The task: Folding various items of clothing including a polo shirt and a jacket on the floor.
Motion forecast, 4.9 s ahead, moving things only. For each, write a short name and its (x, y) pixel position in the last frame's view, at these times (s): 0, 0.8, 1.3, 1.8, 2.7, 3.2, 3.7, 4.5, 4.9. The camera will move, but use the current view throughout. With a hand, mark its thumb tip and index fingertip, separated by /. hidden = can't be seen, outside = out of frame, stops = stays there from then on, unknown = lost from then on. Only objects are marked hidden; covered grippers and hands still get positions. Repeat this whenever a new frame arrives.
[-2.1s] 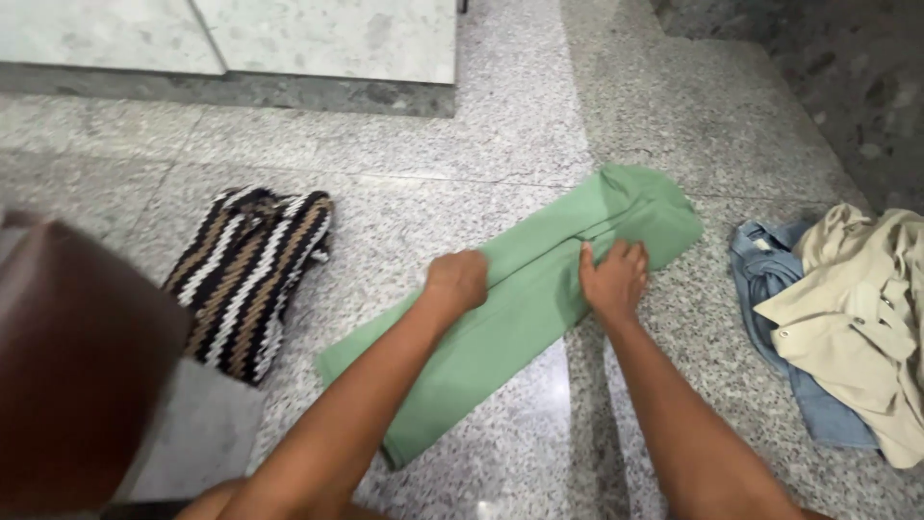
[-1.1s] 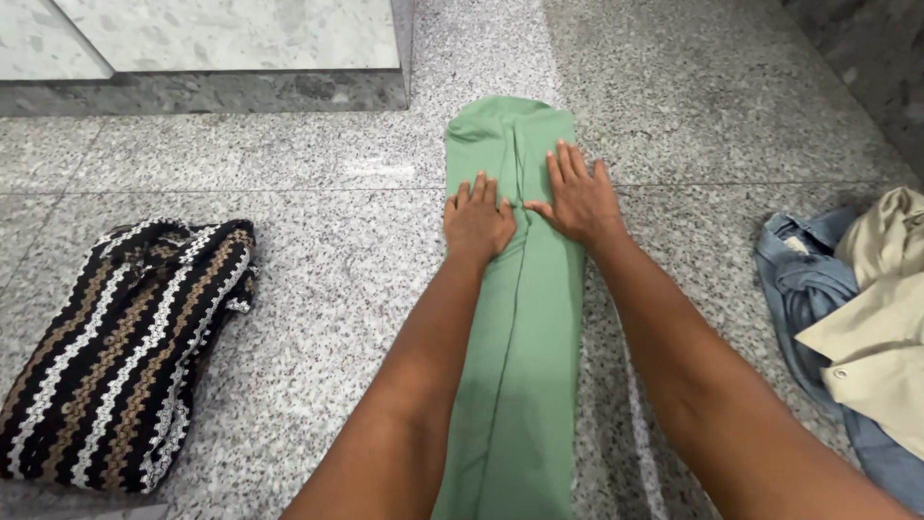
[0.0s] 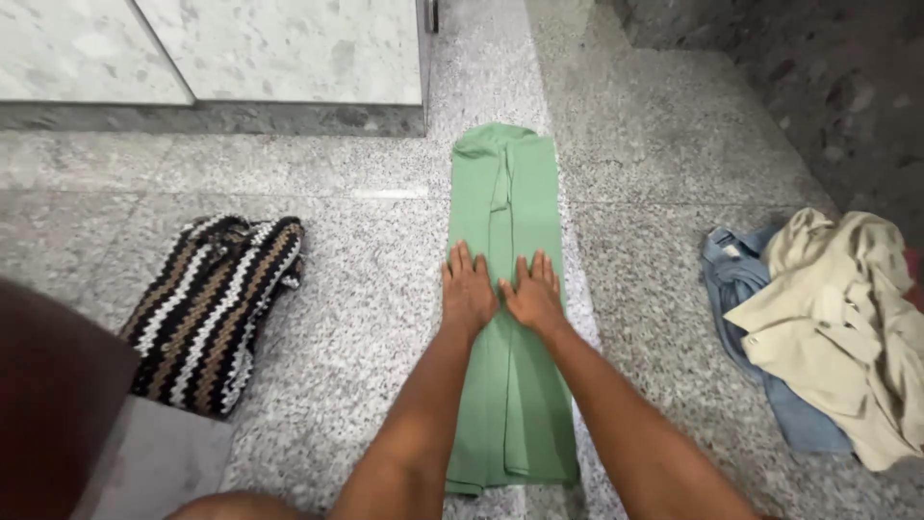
green zip-neck polo shirt: (505, 311) (502, 286) (503, 285) (509, 272) (506, 281) (516, 279) (515, 288) (524, 367) (516, 350)
left hand: (496, 284)/(476, 257) (463, 395)/(446, 382) (482, 380)/(455, 361) (508, 384)/(509, 386) (485, 357)/(497, 346) (488, 286)/(486, 281) (480, 299)/(473, 298) (486, 305)/(475, 318) (454, 272)/(451, 270)
right hand: (502, 281)/(524, 255) (553, 395)/(570, 381) (528, 391)/(539, 385) (527, 384)/(527, 362) (539, 368)/(532, 361) (549, 298)/(554, 290) (545, 305)/(546, 304) (570, 322)/(562, 310) (548, 287)/(551, 273)

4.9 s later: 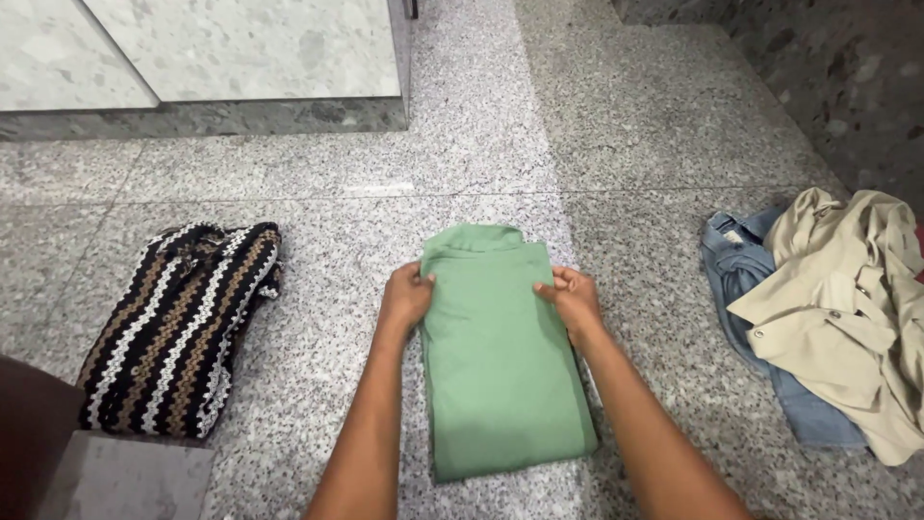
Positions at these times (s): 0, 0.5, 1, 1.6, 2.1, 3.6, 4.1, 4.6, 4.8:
green zip-neck polo shirt: (502, 354) (507, 351) (490, 339) (491, 342) (490, 322) (506, 366) (512, 353) (513, 348) (511, 345)
left hand: (434, 277)/(432, 274) (416, 270)/(415, 257) (471, 288)/(453, 254) (465, 292)/(451, 262) (477, 390)/(472, 358) (445, 354)/(450, 347) (464, 333)/(452, 318) (456, 324)/(442, 316) (454, 330)/(439, 324)
right hand: (533, 287)/(535, 272) (555, 272)/(560, 260) (492, 291)/(509, 254) (502, 289)/(518, 257) (543, 361)/(532, 344) (560, 362)/(549, 353) (560, 330)/(555, 319) (561, 317)/(560, 305) (561, 326)/(572, 307)

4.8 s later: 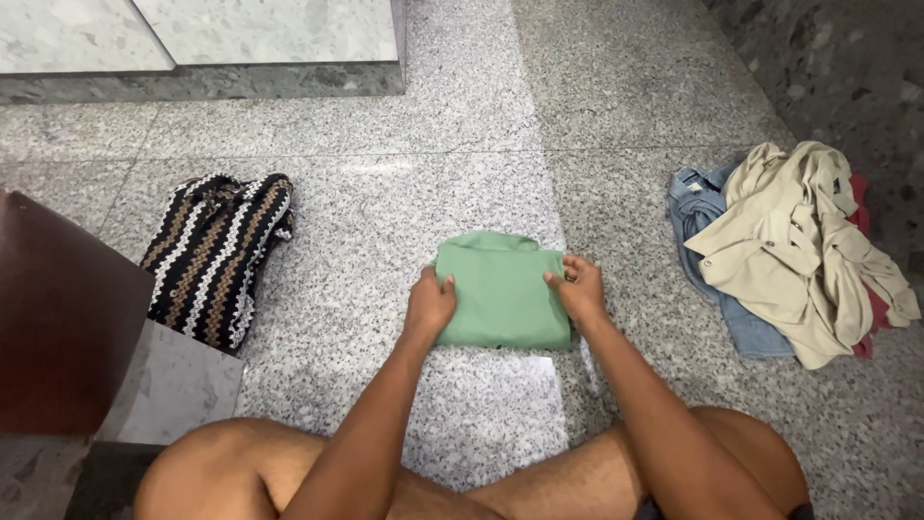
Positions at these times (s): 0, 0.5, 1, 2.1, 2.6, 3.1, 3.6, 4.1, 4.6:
green zip-neck polo shirt: (501, 292) (501, 296) (495, 293) (497, 295) (500, 294) (506, 268) (515, 261) (492, 278) (500, 288)
left hand: (450, 277)/(436, 273) (465, 283)/(455, 261) (483, 292)/(466, 253) (463, 274)/(426, 246) (455, 281)/(437, 291) (435, 266)/(451, 283) (461, 256)/(482, 260) (457, 270)/(436, 256) (444, 254)/(426, 257)
right hand: (546, 275)/(557, 259) (539, 275)/(545, 251) (503, 289)/(537, 251) (529, 270)/(567, 242) (470, 361)/(467, 286) (501, 273)/(504, 255) (561, 253)/(545, 239) (538, 268)/(553, 274) (539, 264)/(566, 263)

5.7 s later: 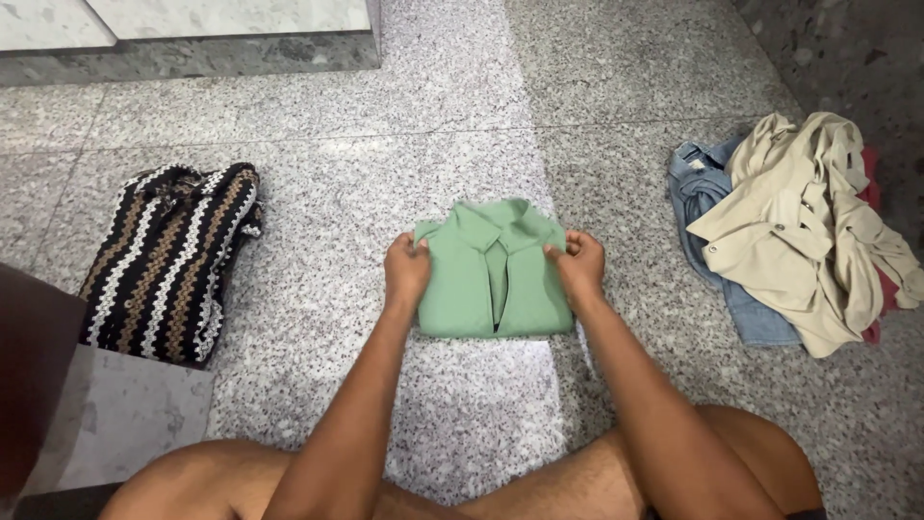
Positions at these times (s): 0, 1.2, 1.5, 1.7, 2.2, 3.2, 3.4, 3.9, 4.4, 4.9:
left hand: (425, 239)/(426, 236) (466, 254)/(465, 230) (459, 255)/(497, 205) (462, 253)/(495, 204) (454, 216)/(446, 228) (459, 211)/(454, 222) (454, 200)/(459, 212) (456, 222)/(448, 222) (462, 211)/(460, 220) (469, 205)/(467, 216)
right hand: (546, 240)/(553, 235) (520, 256)/(531, 230) (531, 273)/(510, 216) (527, 271)/(498, 222) (512, 227)/(535, 243) (544, 214)/(548, 217) (553, 214)/(552, 210) (543, 231)/(557, 217) (549, 220)/(550, 224) (540, 214)/(541, 223)

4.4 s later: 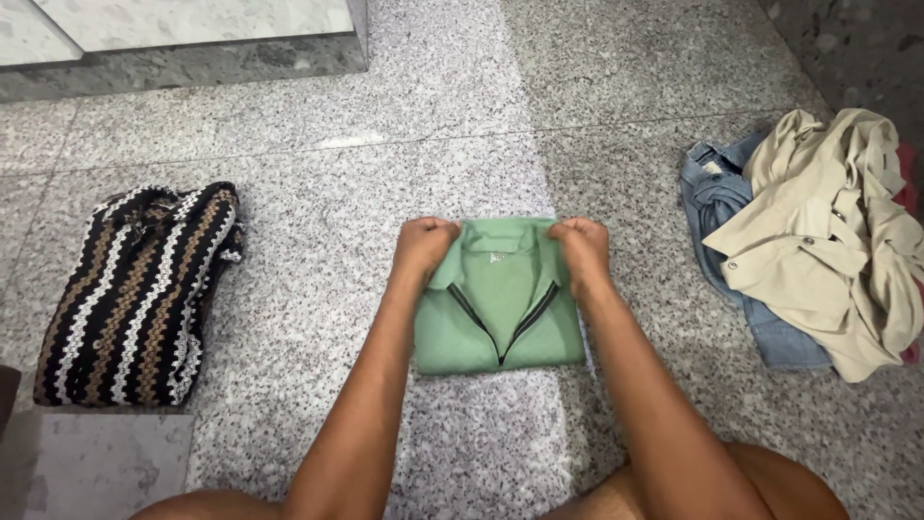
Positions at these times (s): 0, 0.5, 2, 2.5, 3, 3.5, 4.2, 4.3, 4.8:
green zip-neck polo shirt: (498, 299) (497, 296) (489, 299) (489, 299) (479, 284) (487, 287) (482, 291) stops
left hand: (455, 226)/(453, 235) (462, 220)/(461, 231) (488, 297)/(489, 314) (479, 317)/(480, 313) (486, 349)/(481, 329) (488, 330)/(485, 329) (490, 319)/(488, 312) (491, 312)/(488, 306) (487, 299)/(484, 294)
right hand: (549, 231)/(550, 235) (539, 226)/(540, 235) (506, 296)/(512, 307) (512, 307)/(496, 305) (510, 326)/(506, 325) (480, 349)/(506, 341) (488, 341)/(499, 343) (490, 344)/(500, 348) (480, 324)/(501, 326)

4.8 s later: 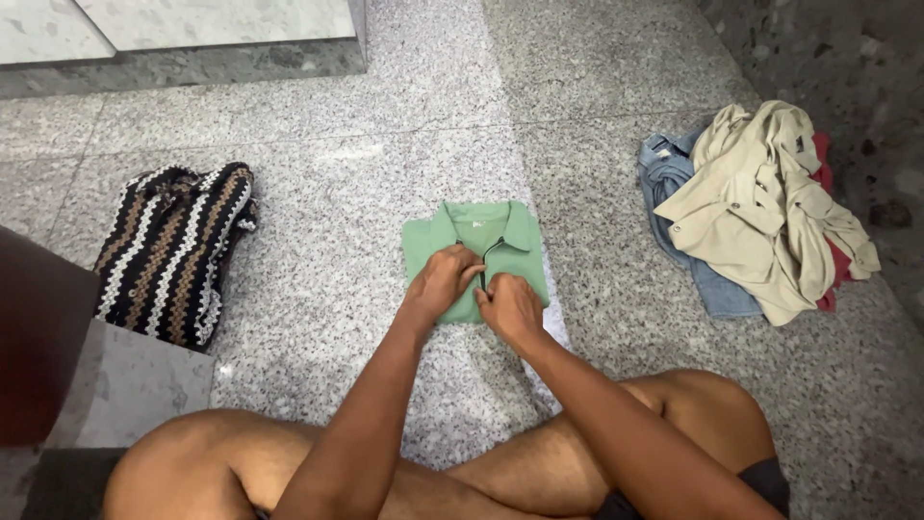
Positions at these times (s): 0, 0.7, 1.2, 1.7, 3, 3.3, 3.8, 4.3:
green zip-neck polo shirt: (475, 263) (477, 262) (473, 262) (482, 269) (480, 283) stops
left hand: (482, 268)/(479, 264) (485, 253)/(478, 251) (481, 248)/(474, 247) (465, 204)/(458, 217) (457, 208)/(431, 193) (452, 208)/(450, 210) (433, 205)/(435, 205) (490, 229)/(486, 229)
right hand: (475, 290)/(495, 293) (481, 299)/(489, 303) (477, 295)/(490, 298) (507, 224)/(512, 234) (504, 221)/(518, 210) (514, 213)/(515, 212) (521, 215)/(521, 205) (511, 226)/(518, 233)

